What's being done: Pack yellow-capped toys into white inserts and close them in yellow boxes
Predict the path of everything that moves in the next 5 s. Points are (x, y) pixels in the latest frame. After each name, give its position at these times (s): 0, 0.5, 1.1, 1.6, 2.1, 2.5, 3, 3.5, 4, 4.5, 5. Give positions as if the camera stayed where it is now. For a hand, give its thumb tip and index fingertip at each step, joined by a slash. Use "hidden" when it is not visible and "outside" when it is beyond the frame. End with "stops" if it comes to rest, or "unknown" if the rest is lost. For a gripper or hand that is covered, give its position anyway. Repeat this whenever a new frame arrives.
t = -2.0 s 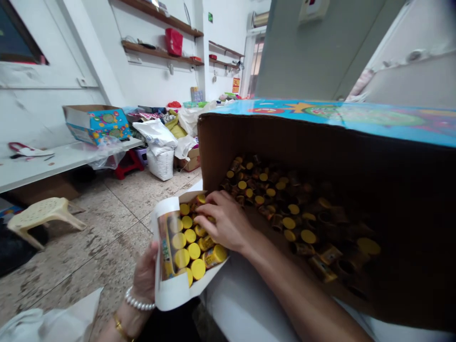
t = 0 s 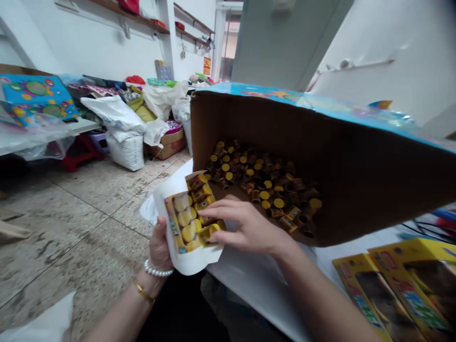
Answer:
yellow window box with white insert: (187, 223) (188, 227) (186, 227) (188, 225) (206, 235) (200, 223) (204, 239) (206, 242) (205, 241) (204, 244) (205, 239)
yellow-capped toy tub: (210, 233) (208, 239) (208, 240) (210, 240) (225, 250) (226, 236) (227, 244) (228, 254) stops
yellow-capped toy tub: hidden hidden (286, 237) (287, 234) (272, 235) (257, 236) (230, 237) (223, 235) stops
yellow-capped toy tub: hidden hidden (268, 214) (268, 214) (268, 214) (268, 214) (268, 214) (263, 214) (245, 207) (223, 221) (221, 220)
left hand: (162, 216)/(179, 199) (159, 218)/(176, 204) (163, 222)/(171, 210) (164, 215)/(174, 205) (178, 225)/(190, 208) (178, 224)/(184, 205) (178, 230)/(191, 218) (178, 230)/(194, 212) (177, 230)/(194, 217) (177, 231)/(194, 213) (180, 228)/(193, 216)
right hand: (211, 236)/(198, 216) (219, 210)/(213, 206) (285, 198)/(282, 200) (293, 245)/(285, 234) (261, 238)/(256, 230) (226, 252)/(226, 241) (228, 243)/(225, 226) (263, 218)/(260, 208) (239, 212)/(236, 189) (214, 229)/(209, 209) (291, 225)/(290, 217)

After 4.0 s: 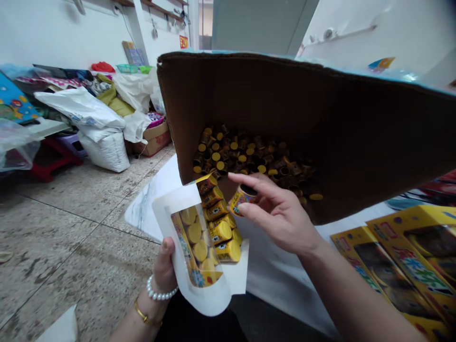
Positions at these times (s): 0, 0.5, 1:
yellow-capped toy tub: (242, 199) (219, 219) (216, 216)
right hand: (236, 205)/(229, 179) (209, 230)/(200, 207) (291, 209)/(289, 201)

